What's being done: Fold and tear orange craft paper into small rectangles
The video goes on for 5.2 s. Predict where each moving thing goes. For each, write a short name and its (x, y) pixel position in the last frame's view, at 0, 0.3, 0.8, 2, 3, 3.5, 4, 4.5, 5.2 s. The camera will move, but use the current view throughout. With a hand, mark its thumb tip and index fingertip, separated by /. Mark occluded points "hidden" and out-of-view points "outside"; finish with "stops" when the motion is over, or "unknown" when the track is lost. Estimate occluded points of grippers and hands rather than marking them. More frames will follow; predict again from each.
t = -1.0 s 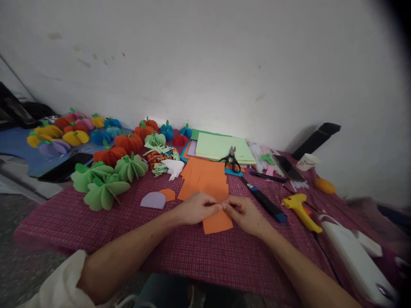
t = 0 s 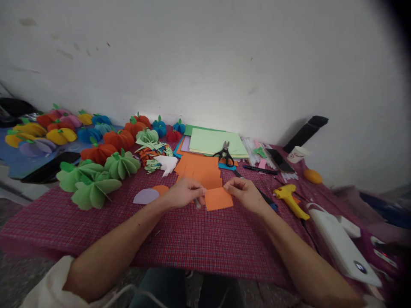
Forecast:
folded orange paper rectangle: (218, 198) (213, 207) (208, 204) (214, 188) (206, 206) (207, 209) (210, 205) (214, 208) (208, 214)
left hand: (207, 191)/(204, 200) (209, 189)/(203, 197) (211, 192)/(199, 201) (211, 193)/(210, 205) (213, 196)/(210, 205) (213, 197)/(207, 206) (212, 196)/(202, 205) (205, 187)/(203, 197) (212, 202)/(195, 205)
right hand: (226, 186)/(227, 191) (221, 193)/(222, 198) (218, 198)/(221, 206) (222, 191)/(223, 199) (217, 196)/(220, 204) (219, 194)/(220, 201) (221, 193)/(222, 199) (221, 194)/(224, 201) (218, 193)/(220, 201)

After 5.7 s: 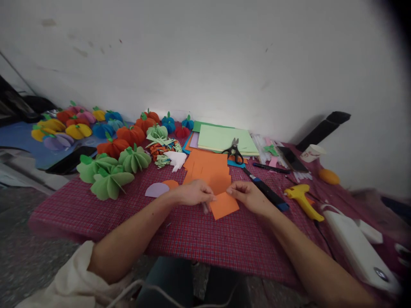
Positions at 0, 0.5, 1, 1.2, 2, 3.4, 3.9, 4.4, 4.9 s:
folded orange paper rectangle: (223, 205) (221, 215) (218, 194) (218, 194) (226, 186) (216, 198) (217, 207) (221, 207) (218, 200)
left hand: (220, 200)/(209, 208) (223, 205)/(207, 207) (218, 184)/(209, 194) (217, 184)/(207, 194) (221, 187)/(217, 200) (219, 188)/(210, 197) (221, 195)/(207, 199) (220, 196)/(207, 200) (217, 192)/(202, 195)
right hand: (228, 191)/(229, 197) (224, 200)/(226, 206) (234, 182)/(226, 190) (230, 188)/(228, 195) (229, 189)/(226, 195) (234, 185)/(233, 190) (226, 194)/(227, 200) (224, 196)/(223, 200) (231, 188)/(230, 194)

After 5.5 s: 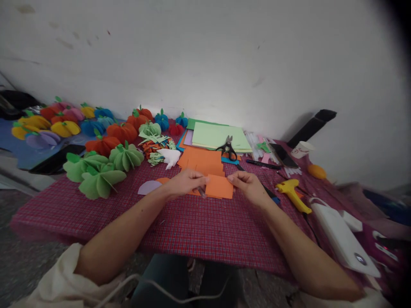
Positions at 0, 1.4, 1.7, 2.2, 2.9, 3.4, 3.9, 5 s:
folded orange paper rectangle: (219, 187) (219, 182) (217, 187) (220, 175) (217, 186) (216, 189) (211, 196) (212, 198)
left hand: (211, 182)/(208, 193) (211, 185)/(216, 188) (209, 182)/(217, 173) (209, 174)/(199, 183) (211, 182)/(211, 189) (207, 174)/(211, 181) (214, 184)/(214, 190) (215, 187)/(201, 191)
right hand: (230, 178)/(231, 186) (225, 183)/(227, 190) (223, 187)/(222, 192) (226, 183)/(221, 176) (229, 183)/(221, 181) (231, 185)/(221, 184) (226, 192)/(216, 189) (220, 187)/(227, 197)

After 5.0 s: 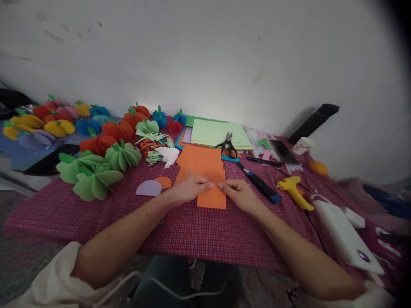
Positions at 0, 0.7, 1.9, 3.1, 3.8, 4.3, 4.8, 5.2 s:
folded orange paper rectangle: (212, 198) (215, 202) (213, 191) (211, 198) (206, 207) (214, 218) (192, 216) (192, 216)
lavender paper semicircle: (149, 188) (149, 188) (149, 188) (149, 188) (149, 188) (149, 188) (141, 191) (144, 189)
left hand: (215, 186)/(200, 191) (217, 191)/(205, 199) (161, 188)/(170, 172) (159, 193)/(167, 176) (204, 205)/(200, 191) (200, 174)/(203, 170) (136, 193)/(145, 178) (141, 197)/(149, 179)
right hand: (220, 185)/(228, 196) (219, 190)/(224, 199) (222, 185)/(224, 193) (218, 190)/(221, 198) (217, 197)/(216, 204) (219, 205)/(222, 211) (203, 203)/(200, 198) (165, 185)/(164, 178)

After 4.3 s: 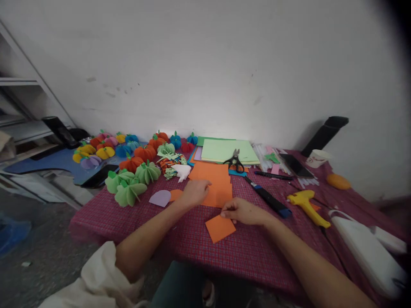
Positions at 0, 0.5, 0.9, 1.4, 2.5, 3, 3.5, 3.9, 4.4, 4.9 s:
folded orange paper rectangle: (220, 227) (201, 224) stops
lavender paper semicircle: (161, 198) (159, 198) (161, 196) (159, 195) (160, 192) (164, 194) (165, 192) (171, 188) (206, 173) (247, 193)
orange paper semicircle: (175, 195) (175, 195) (175, 194) (173, 196) hidden hidden hidden hidden hidden (244, 198)
left hand: (208, 186)/(211, 184) (157, 201)/(164, 189) (160, 205)/(167, 190) (161, 204)/(164, 190) (158, 205)/(158, 185) (166, 203)/(159, 182) (165, 197)/(167, 184) (168, 190)/(167, 177) (183, 180)/(186, 172) (184, 184)/(190, 179)
right hand: (224, 214)/(228, 220) (210, 211)/(208, 207) (179, 195)/(178, 189) (178, 196)/(178, 192) (169, 196)/(167, 185) (172, 197)/(163, 190) (172, 195)/(167, 191) (176, 188)/(174, 187) (210, 172)/(208, 168) (252, 191)/(250, 184)

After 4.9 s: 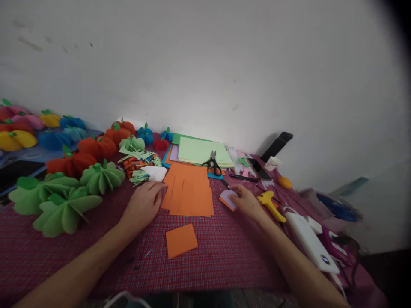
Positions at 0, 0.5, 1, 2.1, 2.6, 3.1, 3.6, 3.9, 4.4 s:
folded orange paper rectangle: (181, 240) (181, 240) (181, 240) (181, 240) (181, 240) (181, 240) (183, 242) (182, 243) (169, 247)
lavender paper semicircle: (229, 198) (202, 193) (140, 190) (153, 193) (145, 189) stops
orange paper semicircle: (225, 203) hidden hidden (147, 199) (139, 195) stops
crumpled white tissue: (156, 173) (156, 173) (156, 173) (161, 158) (163, 159) (162, 171) stops
pile of colored paper scraps: (139, 166) (139, 166) (139, 166) (147, 154) (155, 155) (154, 162) (146, 164) stops
left hand: (161, 193)/(169, 186) (113, 176)/(101, 157) (110, 176)/(98, 155) (158, 165)/(157, 151) (156, 165)/(157, 150) (152, 157)/(145, 158) (174, 245)/(174, 225) (178, 246)/(175, 236) (166, 234)/(168, 241)
right hand: (232, 196)/(230, 188) (210, 193)/(206, 182) (141, 189)/(135, 181) (154, 192)/(152, 187) (148, 185)/(146, 178) (173, 187)/(167, 180) (190, 238)/(182, 226) (186, 237)/(183, 233) (175, 234)/(178, 240)

